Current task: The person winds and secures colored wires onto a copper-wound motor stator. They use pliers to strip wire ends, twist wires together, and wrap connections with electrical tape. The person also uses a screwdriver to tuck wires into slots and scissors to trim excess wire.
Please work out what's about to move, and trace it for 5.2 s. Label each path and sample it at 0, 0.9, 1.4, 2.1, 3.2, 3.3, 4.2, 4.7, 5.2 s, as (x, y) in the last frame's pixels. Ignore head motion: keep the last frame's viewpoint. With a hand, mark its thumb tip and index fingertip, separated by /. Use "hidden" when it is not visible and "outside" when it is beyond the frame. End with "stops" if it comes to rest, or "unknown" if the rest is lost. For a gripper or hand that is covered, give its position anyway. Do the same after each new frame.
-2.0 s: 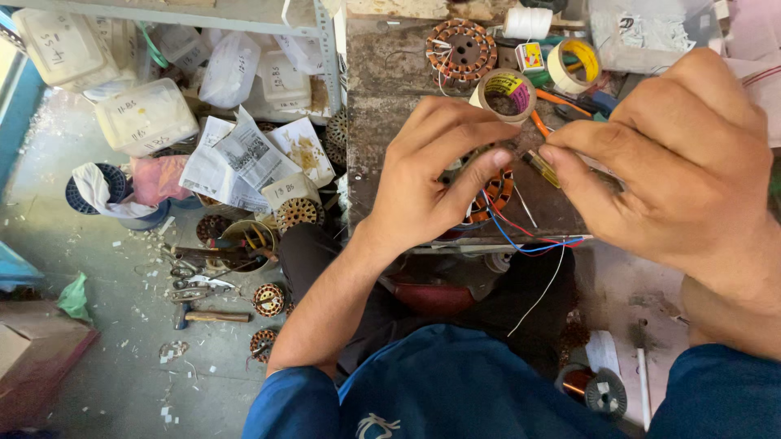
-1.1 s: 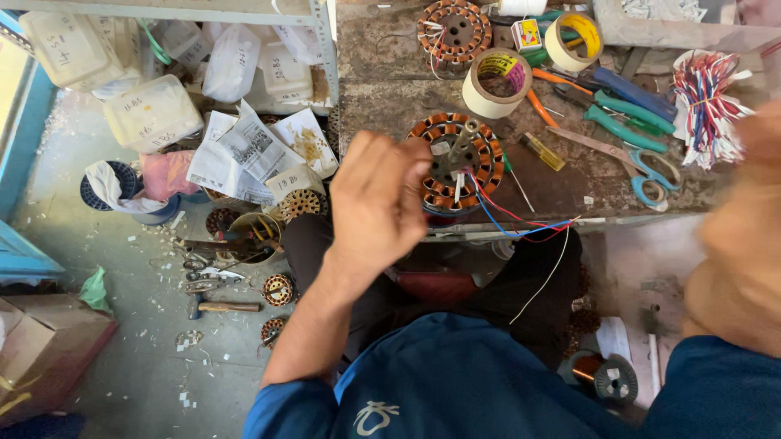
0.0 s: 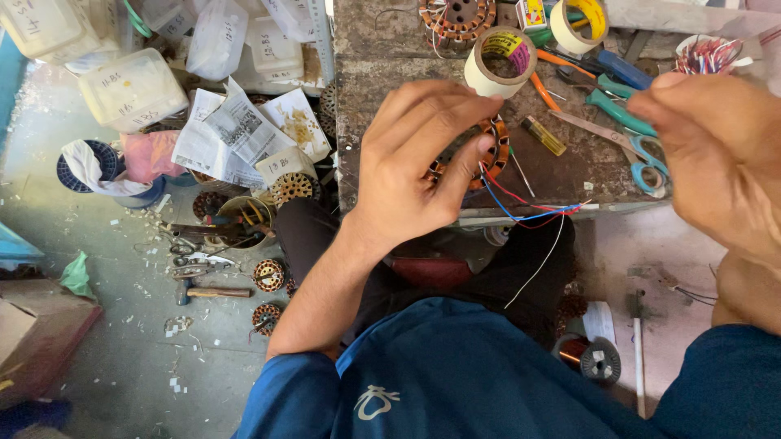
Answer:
left hand: (485, 138)/(491, 100) (445, 121)/(462, 79) (472, 121)/(492, 74) (492, 99)/(492, 90) (494, 106)/(496, 95) (498, 101)/(501, 87) (497, 93)/(497, 81) (484, 98)/(481, 89) (490, 82)/(487, 84)
right hand: (613, 145)/(606, 116) (628, 133)/(610, 102) (564, 134)/(524, 118) (510, 92)/(520, 65) (469, 152)/(459, 125) (475, 151)/(463, 123) (477, 145)/(485, 129) (481, 153)/(476, 119) (483, 158)/(456, 144)

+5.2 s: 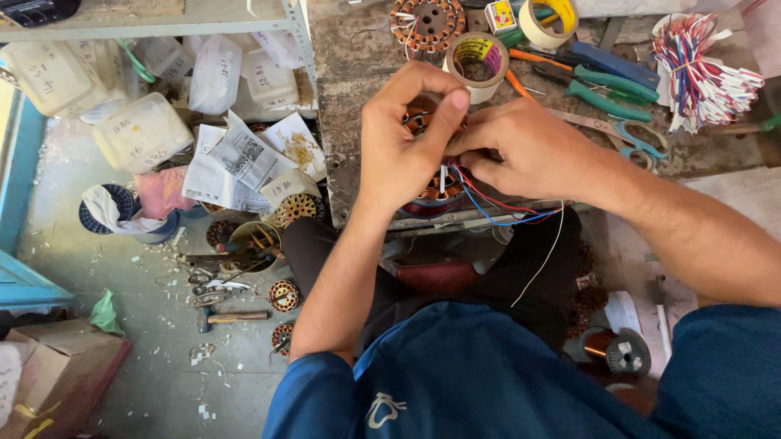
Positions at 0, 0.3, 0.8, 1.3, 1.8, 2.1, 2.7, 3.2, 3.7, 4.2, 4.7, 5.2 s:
bunch of red, blue and black lead wires: (493, 207) (493, 207) (493, 207) (524, 213) (501, 197) (495, 208) (496, 208) (503, 215) (495, 213) (492, 219) (497, 223) (504, 221)
left hand: (459, 94)/(457, 96) (456, 95)/(460, 96) (462, 181)/(457, 174) (501, 228)/(510, 200) (501, 211)/(489, 199) (486, 213)/(474, 203) (488, 213)/(481, 205) (492, 204)/(496, 215) (485, 213)/(487, 213) (488, 216)/(486, 210) (494, 223)/(493, 215) (500, 226)/(498, 217)
right hand: (465, 165)/(437, 154) (520, 179)/(446, 153) (535, 114)/(535, 105) (516, 176)/(506, 148) (505, 185)/(507, 175) (490, 194)/(492, 180) (508, 229)/(510, 210) (502, 213)/(516, 210) (500, 204)/(517, 197) (496, 211)/(504, 206) (503, 221)/(515, 218) (509, 224)/(517, 218)

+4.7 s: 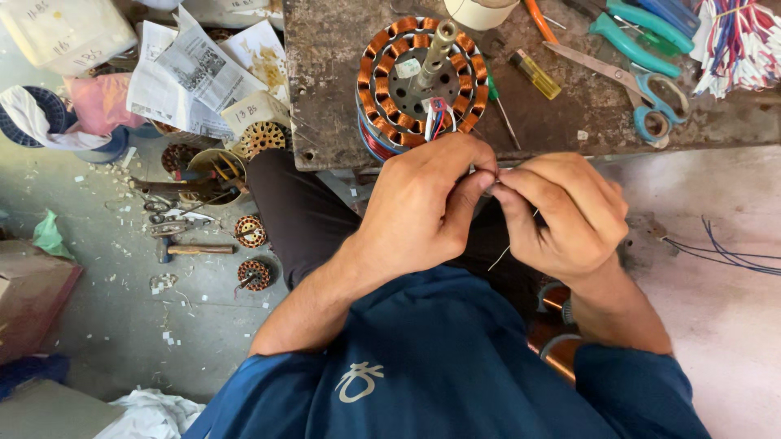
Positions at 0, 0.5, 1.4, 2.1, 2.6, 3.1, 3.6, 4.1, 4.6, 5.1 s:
bunch of red, blue and black lead wires: (491, 180) (500, 179) (498, 184) (497, 181) (500, 178) (502, 173) (507, 171) (509, 169) (524, 150) (518, 151)
left hand: (487, 180)/(487, 170) (493, 183)/(493, 174) (492, 178)/(496, 171) (493, 179)/(497, 169) (494, 180)/(498, 170) (492, 176)/(497, 166) (494, 180)/(495, 169) (491, 167)/(494, 164) (505, 173)/(509, 155) (483, 170)/(492, 158)
right hand: (497, 176)/(513, 175) (504, 180)/(516, 176) (528, 179)/(524, 164) (495, 195)/(500, 189) (509, 174)/(509, 190) (504, 168)/(521, 163) (520, 164)/(517, 168) (532, 166)/(518, 162) (551, 132)/(539, 126) (510, 167)/(505, 161)

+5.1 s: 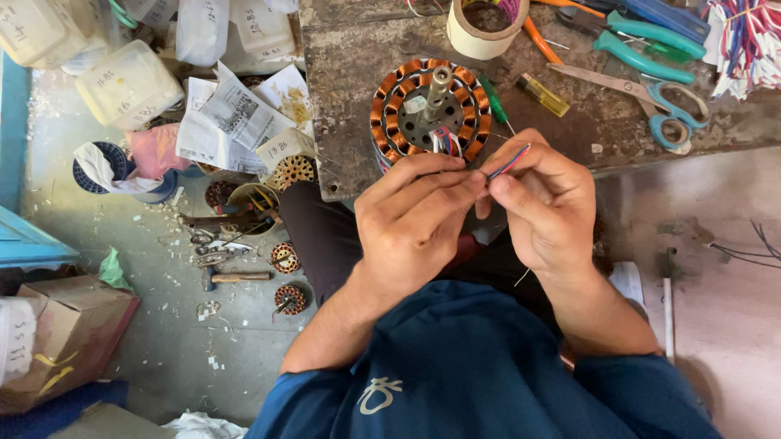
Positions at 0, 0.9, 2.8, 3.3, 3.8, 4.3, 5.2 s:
bunch of red, blue and black lead wires: (503, 166) (462, 153) (464, 155) (452, 147) (444, 131) (449, 133) (445, 128)
left hand: (473, 186)/(479, 174) outside unknown
right hand: (503, 181)/(498, 175) (486, 148)/(461, 137) (483, 146)/(477, 132) (478, 161)/(462, 131) (479, 146)/(461, 113) (473, 135)/(464, 108) (465, 126)/(454, 108)

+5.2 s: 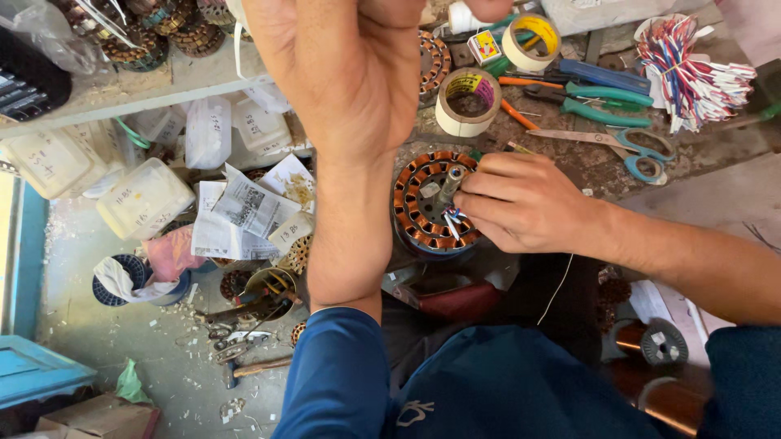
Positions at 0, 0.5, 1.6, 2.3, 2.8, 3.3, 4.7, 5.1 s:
copper-wound motor stator with shaft: (439, 200) (439, 200) (439, 200) (486, 199) (486, 193) (488, 201) (484, 202) (478, 203)
bunch of red, blue and black lead wires: (454, 216) (449, 218) (478, 188) (480, 188) (481, 188) (480, 172) (479, 156) (478, 153)
left hand: outside outside (482, 152)/(477, 148) (483, 161)/(477, 157) (475, 160)/(468, 158) (481, 161)/(473, 158) (480, 153)/(476, 151) (477, 152)/(474, 150)
right hand: (471, 213)/(460, 201) (478, 222)/(460, 201) (507, 220)/(513, 159) (461, 200)/(480, 191) (472, 199)/(486, 197) (477, 207)/(484, 192) (482, 205)/(489, 194) (478, 206)/(480, 201)

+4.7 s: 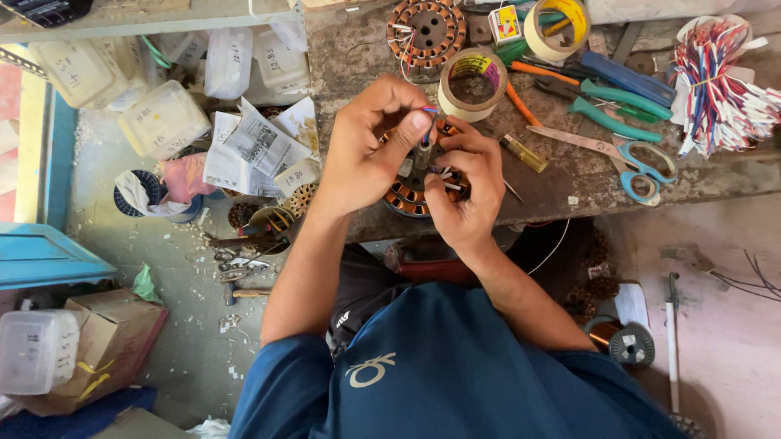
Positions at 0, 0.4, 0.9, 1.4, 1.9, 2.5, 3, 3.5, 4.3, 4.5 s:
copper-wound motor stator with shaft: (427, 171) (419, 171) (421, 172) (423, 174) (414, 172) (401, 171) stops
bunch of red, blue and black lead wires: (428, 119) (427, 116) (428, 118) (433, 116) (417, 99) (409, 106) (429, 113) (426, 116) (429, 119) (420, 115)
left hand: (427, 117)/(425, 114) (424, 115)/(421, 112) (435, 132)/(428, 126) (439, 135)/(429, 121) (425, 110)/(414, 122) (418, 126)/(416, 131) (418, 134)/(417, 136) (418, 130)/(418, 138) (418, 129)/(420, 136) (415, 124)/(417, 129)
right hand: (435, 174)/(442, 163) (430, 175)/(430, 170) (435, 187)/(432, 168) (440, 175)/(441, 161) (427, 169)/(429, 155) (432, 210)/(426, 172) (434, 177)/(430, 156) (421, 180)/(430, 155) (430, 196)/(422, 173) (427, 194)/(429, 159)

